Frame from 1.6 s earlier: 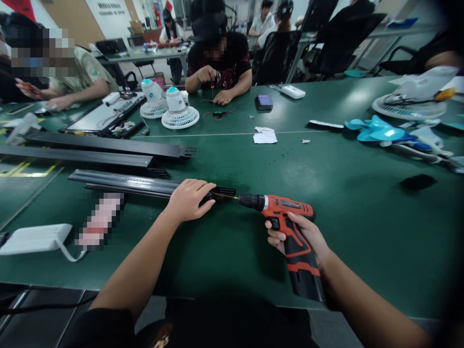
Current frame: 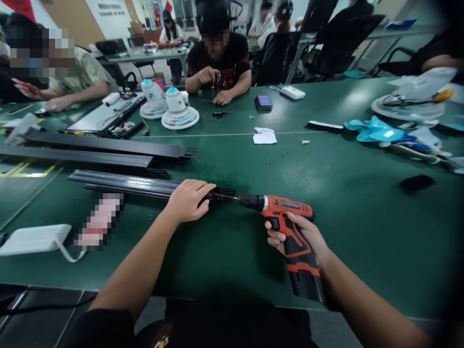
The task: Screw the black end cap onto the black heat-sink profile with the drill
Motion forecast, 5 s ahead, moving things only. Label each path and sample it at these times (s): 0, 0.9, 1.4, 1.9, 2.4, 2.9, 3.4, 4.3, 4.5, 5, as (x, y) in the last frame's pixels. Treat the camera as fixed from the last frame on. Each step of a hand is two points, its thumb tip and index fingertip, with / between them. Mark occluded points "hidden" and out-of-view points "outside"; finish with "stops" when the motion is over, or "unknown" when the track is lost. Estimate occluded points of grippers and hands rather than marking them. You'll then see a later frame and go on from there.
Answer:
left hand: (206, 199)/(215, 187) (207, 199)/(215, 187) (207, 199)/(215, 187) (213, 202)/(215, 187) (213, 201)/(215, 188) (213, 200)/(215, 188) (215, 199)/(215, 187) stops

